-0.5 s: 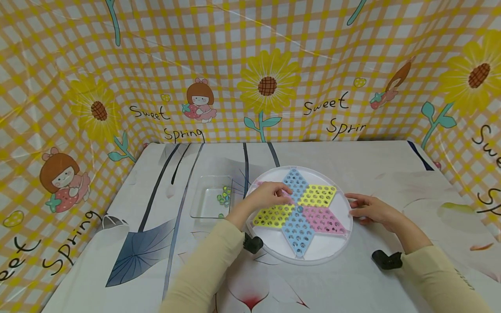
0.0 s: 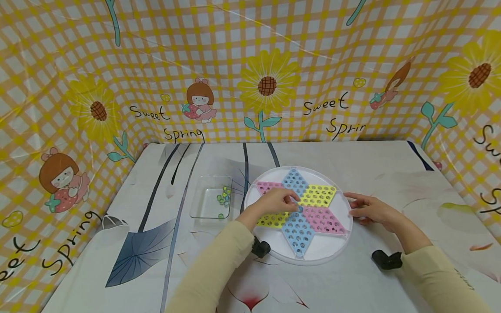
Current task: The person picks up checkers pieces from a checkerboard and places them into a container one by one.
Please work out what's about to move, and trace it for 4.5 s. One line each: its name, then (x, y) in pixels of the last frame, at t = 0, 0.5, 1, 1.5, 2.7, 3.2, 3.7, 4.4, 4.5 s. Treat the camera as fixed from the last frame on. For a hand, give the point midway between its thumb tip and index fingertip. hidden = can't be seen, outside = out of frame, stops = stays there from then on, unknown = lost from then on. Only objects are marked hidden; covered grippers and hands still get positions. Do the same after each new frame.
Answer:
blue glass marble: (300, 210) (299, 209) (299, 209) (298, 208) (271, 189) (252, 179) (233, 176) (210, 177) (210, 178)
left hand: (311, 205) (312, 207) (313, 209) (312, 209) (284, 188) (266, 179) (248, 176) (227, 178) (226, 179)

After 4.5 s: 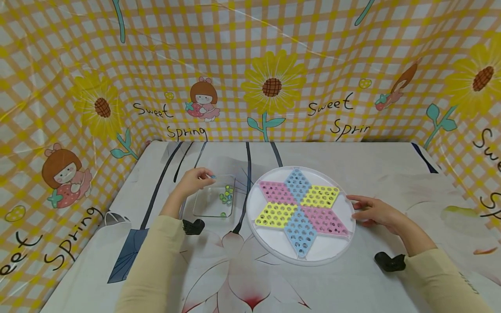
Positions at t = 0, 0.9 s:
blue glass marble: (213, 177) (218, 189)

